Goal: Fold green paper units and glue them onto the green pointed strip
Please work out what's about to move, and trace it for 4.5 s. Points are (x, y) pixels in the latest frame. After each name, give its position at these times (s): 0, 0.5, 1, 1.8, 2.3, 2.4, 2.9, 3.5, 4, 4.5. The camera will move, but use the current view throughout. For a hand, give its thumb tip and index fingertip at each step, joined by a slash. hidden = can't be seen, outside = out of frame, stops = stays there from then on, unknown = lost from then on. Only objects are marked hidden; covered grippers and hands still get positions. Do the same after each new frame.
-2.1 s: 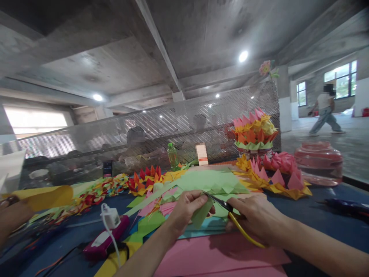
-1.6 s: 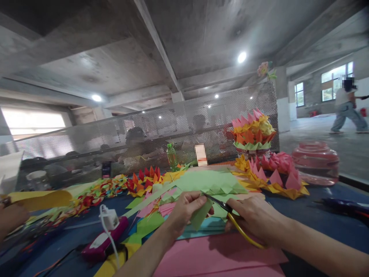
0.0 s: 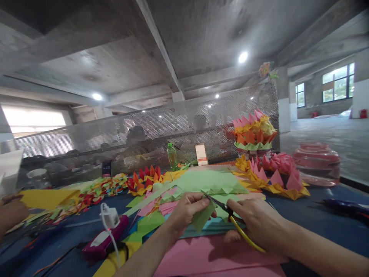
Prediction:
scissors with red and yellow handles: (232, 215) (238, 206) (261, 203) (269, 204) stops
small folded light green paper: (202, 215) (206, 219) (201, 211) (200, 209) (200, 207) (199, 207) (206, 217) (210, 209) (210, 208) (219, 209)
left hand: (213, 199)/(214, 210) (216, 202)/(215, 215) (209, 193)/(212, 201) unknown
right hand: (222, 238)/(232, 216) (225, 205)/(234, 204) (254, 193)/(263, 192) (218, 208)/(223, 223) (220, 205)/(214, 212) (218, 218)/(209, 221) (216, 205)/(217, 206) (219, 202)/(223, 206) (223, 206)/(218, 197) (223, 207)/(213, 201)

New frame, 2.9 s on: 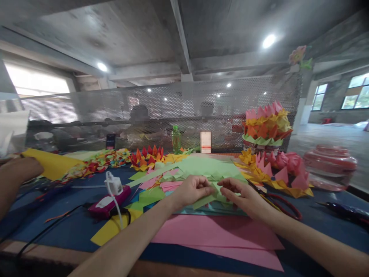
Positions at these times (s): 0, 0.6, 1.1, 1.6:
small folded light green paper: (206, 199) (212, 193) (212, 192) (221, 194)
left hand: (215, 188)/(215, 189) (218, 180)/(218, 195) (217, 183)/(219, 193) (218, 190)/(219, 192)
right hand: (220, 190)/(218, 191) (221, 188)/(225, 192) (225, 192)/(222, 183) (226, 193)/(217, 186)

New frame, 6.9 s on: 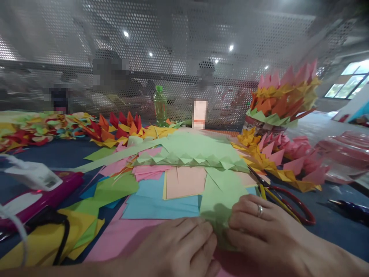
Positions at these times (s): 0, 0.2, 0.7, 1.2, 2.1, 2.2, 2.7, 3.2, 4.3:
small folded light green paper: (219, 219) (220, 223) (219, 223) (219, 220) (221, 236) (221, 237) stops
left hand: (215, 257)/(216, 248) (214, 258)/(212, 253) (218, 262)/(217, 254) (219, 254)/(221, 250) (211, 238)/(216, 256) (213, 240)/(216, 256) (210, 242)/(214, 234) (210, 241)/(214, 234) (210, 229)/(213, 232)
right hand: (233, 233)/(234, 247) (236, 236)/(234, 253) (228, 246)/(239, 249) (228, 230)/(239, 237) (222, 233)/(235, 240) (222, 233)/(234, 241) (225, 232)/(232, 240) (223, 231)/(230, 239) (225, 232)/(234, 240)

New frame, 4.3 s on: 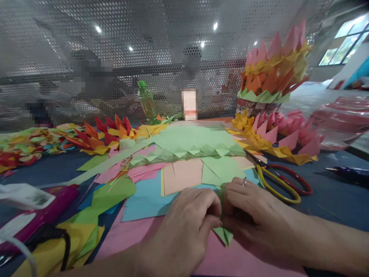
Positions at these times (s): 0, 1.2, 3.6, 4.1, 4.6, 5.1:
small folded light green paper: (222, 225) (222, 223) (216, 213) (215, 212) (221, 211) (219, 194)
right hand: (225, 217)/(234, 222) (227, 218)/(234, 223) (230, 218)/(242, 220) (234, 215)/(234, 207) (235, 220)/(228, 202) (228, 200)/(231, 200)

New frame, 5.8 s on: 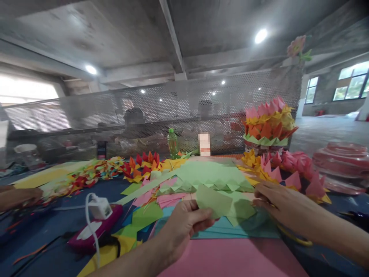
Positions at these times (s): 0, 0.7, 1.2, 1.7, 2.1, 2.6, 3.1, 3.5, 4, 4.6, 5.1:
scissors with red and yellow handles: (276, 215) (273, 192) (238, 211) (236, 214) (238, 217) (240, 222) (241, 225) (241, 227) (241, 229) (240, 229) (243, 234)
small folded light green paper: (212, 202) (202, 193) (200, 191) (198, 192) (202, 195) (209, 199) (211, 202) (212, 203) (213, 203) (214, 204) (216, 206)
left hand: (221, 210)/(217, 206) (208, 199)/(207, 195) (205, 198)/(207, 195) (206, 196)/(209, 194) (210, 201)/(210, 200) (212, 209)/(214, 207) (213, 211)/(215, 207) (214, 212)/(215, 209) (214, 213)/(215, 211) (215, 214)/(217, 210) (218, 218)/(219, 217)
right hand: (256, 197)/(260, 203) (281, 197)/(267, 183) (239, 224)/(226, 199) (240, 217)/(228, 206) (243, 224)/(230, 212) (247, 221)/(235, 217) (251, 226)/(236, 222) (253, 226)/(241, 229) (248, 233)/(243, 234) (241, 237)/(241, 233) (250, 229)/(247, 240)

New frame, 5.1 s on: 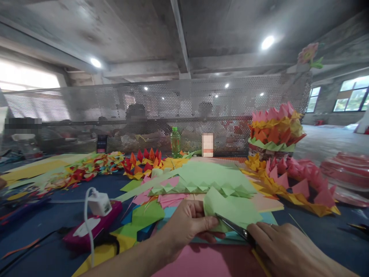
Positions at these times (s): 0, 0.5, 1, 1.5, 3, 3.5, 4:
scissors with red and yellow handles: (251, 241) (251, 242) (257, 228) (286, 220) (290, 224) stops
small folded light green paper: (224, 209) (225, 211) (224, 211) (220, 204) (231, 242) stops
left hand: (229, 223)/(226, 221) (230, 228)/(227, 229) (228, 222)/(227, 221) (222, 210)/(222, 210) outside (238, 275)/outside outside
right hand: (258, 237)/(256, 249) (253, 244)/(251, 247) (245, 233)/(257, 235) (294, 213)/(297, 212) (244, 251)/(253, 259) (241, 249)/(249, 256) (242, 248)/(250, 258)

